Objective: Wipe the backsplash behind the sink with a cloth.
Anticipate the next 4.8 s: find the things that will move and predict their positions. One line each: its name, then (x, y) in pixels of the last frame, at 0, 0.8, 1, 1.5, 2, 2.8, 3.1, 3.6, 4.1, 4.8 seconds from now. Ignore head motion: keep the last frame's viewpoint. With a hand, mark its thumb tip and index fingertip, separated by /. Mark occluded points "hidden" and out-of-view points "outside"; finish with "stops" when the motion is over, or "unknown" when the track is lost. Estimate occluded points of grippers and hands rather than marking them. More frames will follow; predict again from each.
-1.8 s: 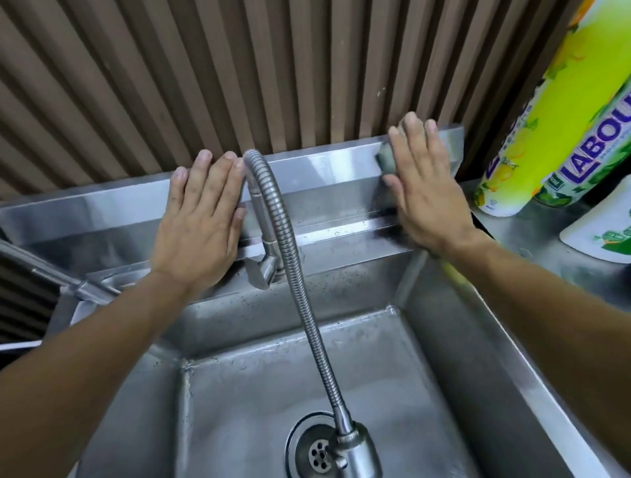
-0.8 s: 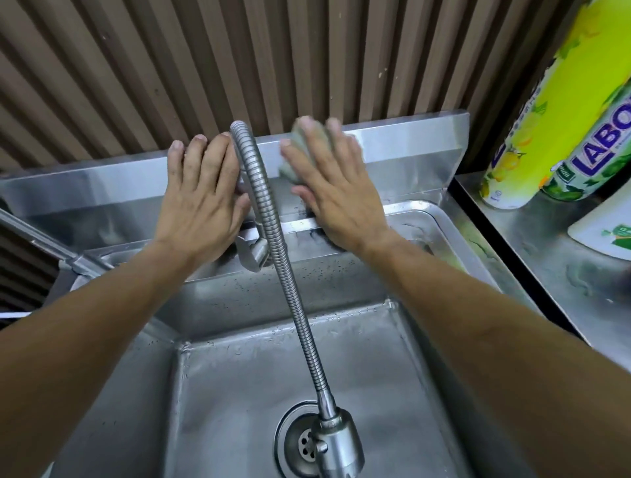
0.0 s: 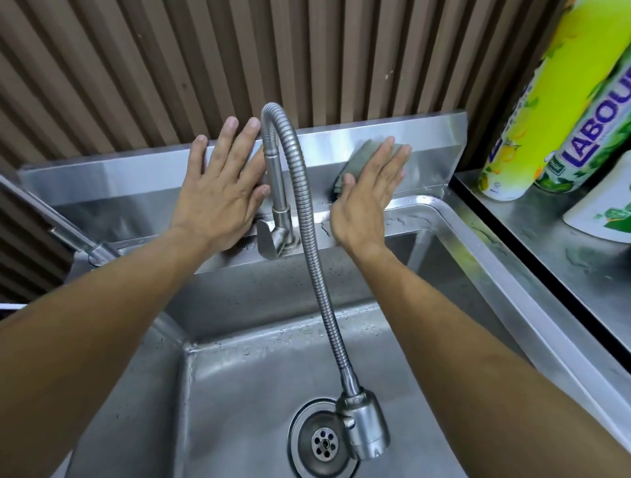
grey-green cloth: (359, 166) (438, 120) (429, 179) (128, 241) (165, 245) (149, 236) (188, 236) (225, 228) (162, 241) (242, 231)
left hand: (263, 181)/(267, 134) (227, 208)/(225, 160) (144, 299)/(150, 261) (103, 324)/(104, 290) (95, 315)/(101, 289) (94, 312)/(98, 277) (92, 314)/(96, 278) (94, 315)/(98, 282) stops
right hand: (356, 175)/(397, 143) (441, 121)/(443, 103) (548, 172)/(531, 160) (143, 268)/(150, 216) (119, 275)/(139, 249) (130, 279)/(129, 243) (175, 273)/(190, 238) (205, 255)/(224, 222) (125, 282)/(142, 247) (223, 254)/(246, 230)

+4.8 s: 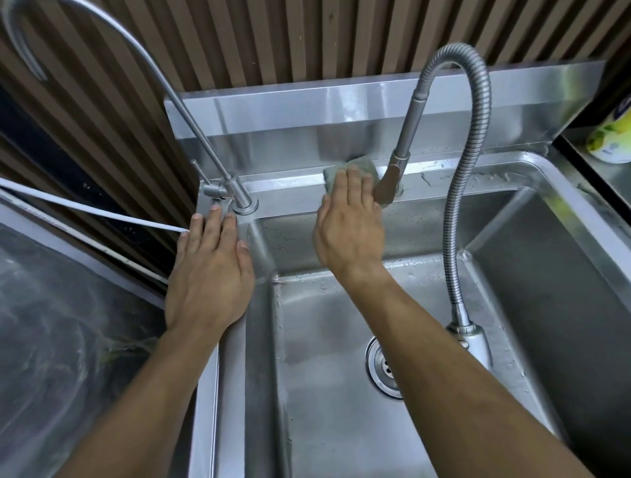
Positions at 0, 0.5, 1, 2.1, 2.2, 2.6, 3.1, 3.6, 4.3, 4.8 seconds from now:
grey-green cloth: (351, 174) (332, 173) (342, 183) (343, 186) (340, 187) (342, 187) (432, 221) (419, 154) (447, 147) (456, 147)
left hand: (240, 240)/(226, 212) (238, 242)/(226, 214) (271, 238)/(283, 207) (316, 207)/(312, 171) (316, 206)/(312, 171) (314, 207)/(311, 172) (318, 207)/(315, 174) (358, 196)/(360, 157) (365, 203)/(366, 169) (363, 204)/(368, 167)
right hand: (335, 195)/(351, 174) (316, 199)/(322, 167) (332, 210)/(338, 184) (337, 204)/(356, 173) (328, 206)/(346, 179) (332, 202)/(334, 190) (442, 243)/(428, 216) (424, 163)/(414, 149) (428, 185)/(427, 154) (439, 175)/(435, 150)

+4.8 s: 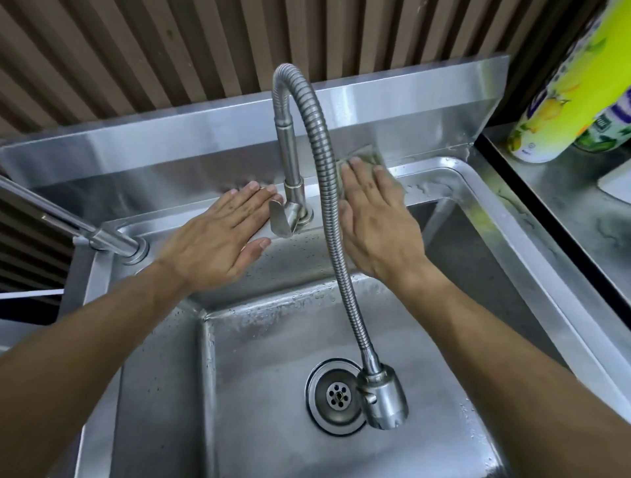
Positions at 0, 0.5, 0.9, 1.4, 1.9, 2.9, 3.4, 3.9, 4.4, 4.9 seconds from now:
grey-green cloth: (363, 163) (323, 184) (371, 165) (393, 161) (398, 154) (434, 154) (454, 150) (445, 152) (449, 156) (487, 176)
right hand: (345, 197)/(346, 166) (335, 207)/(331, 176) (346, 197)/(348, 165) (380, 179)/(405, 148) (378, 174)/(417, 148) (406, 168)/(451, 144) (411, 176)/(452, 143) (432, 166)/(464, 138) (414, 164)/(457, 142) (459, 189)/(499, 171)

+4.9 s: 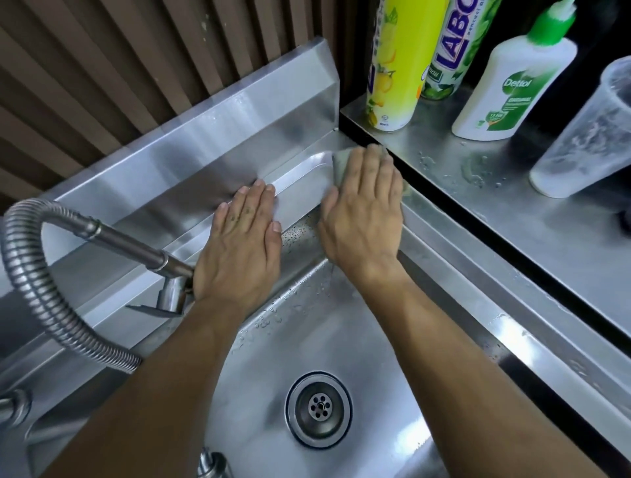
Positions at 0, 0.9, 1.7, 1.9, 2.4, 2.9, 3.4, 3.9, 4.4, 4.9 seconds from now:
grey-green cloth: (357, 164) (348, 176) (374, 181) (421, 226) (439, 231) (451, 234) (430, 225) (457, 241) (497, 276) (534, 306)
left hand: (270, 223)/(265, 184) (280, 222)/(272, 187) (331, 178)/(333, 146) (333, 180)/(333, 145) (384, 191)/(393, 156) (382, 193)/(392, 158) (377, 192)/(388, 155) (388, 204)/(401, 168) (447, 251)/(458, 210) (477, 280)/(490, 237)
right hand: (337, 186)/(366, 153) (335, 197)/(350, 164) (357, 199)/(378, 167) (399, 251)/(425, 212) (418, 247)/(449, 214) (425, 250)/(456, 215) (410, 242)/(432, 208) (434, 257)/(462, 222) (481, 299)/(505, 257) (523, 336)/(535, 285)

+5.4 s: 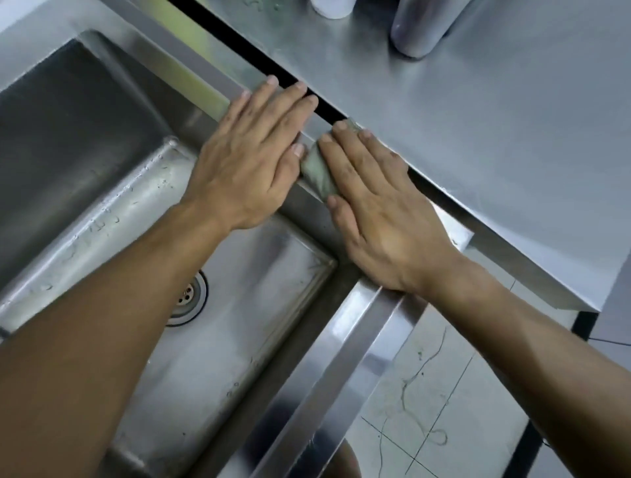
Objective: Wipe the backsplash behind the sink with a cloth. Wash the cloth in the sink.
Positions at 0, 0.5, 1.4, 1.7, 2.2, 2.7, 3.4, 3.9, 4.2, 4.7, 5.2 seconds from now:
grey-green cloth: (335, 163) (383, 257) (357, 340) (304, 292) (95, 289) outside outside (58, 362) (108, 377) (112, 368) (115, 382)
left hand: (297, 144)/(305, 93) (329, 173)/(343, 120) (329, 179)/(334, 127) (261, 288)/(270, 261) outside outside outside (103, 399)/(73, 381) (130, 386)/(121, 361) (115, 375)/(110, 357) (92, 384)/(100, 374)
right hand: (343, 194)/(342, 141) (387, 299)/(378, 243) (357, 384)/(339, 329) (309, 309)/(292, 282) (100, 306)/(93, 285) outside (6, 289)/outside (66, 361)/(27, 351) (112, 392)/(90, 375) (130, 346)/(98, 349) (99, 375)/(92, 369)

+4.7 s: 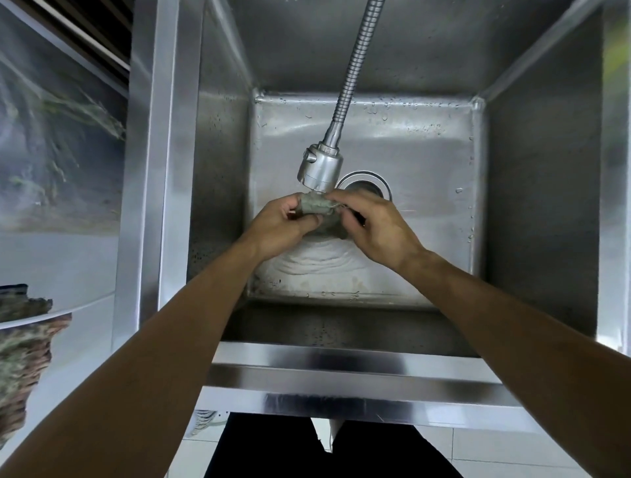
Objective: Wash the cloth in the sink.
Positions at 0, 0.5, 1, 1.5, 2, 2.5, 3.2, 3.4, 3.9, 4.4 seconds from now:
grey-green cloth: (321, 211) (311, 219) (325, 223) (326, 228) (333, 256) (350, 201) (348, 159) (352, 145) (362, 121) (365, 114)
left hand: (319, 216)/(325, 204) (300, 205)/(306, 205) (309, 189)/(329, 215) (313, 189)/(330, 207) (319, 248)/(329, 232) (333, 195)/(345, 155) outside outside outside (314, 19)/(336, 44)
right hand: (343, 212)/(328, 193) (315, 208)/(312, 199) (336, 186)/(330, 200) (328, 186)/(325, 200) (347, 252)/(346, 229) (386, 204)/(361, 190) (399, 167)/(362, 165) (402, 151)/(361, 145) (375, 113)/(362, 85) (380, 106)/(373, 72)

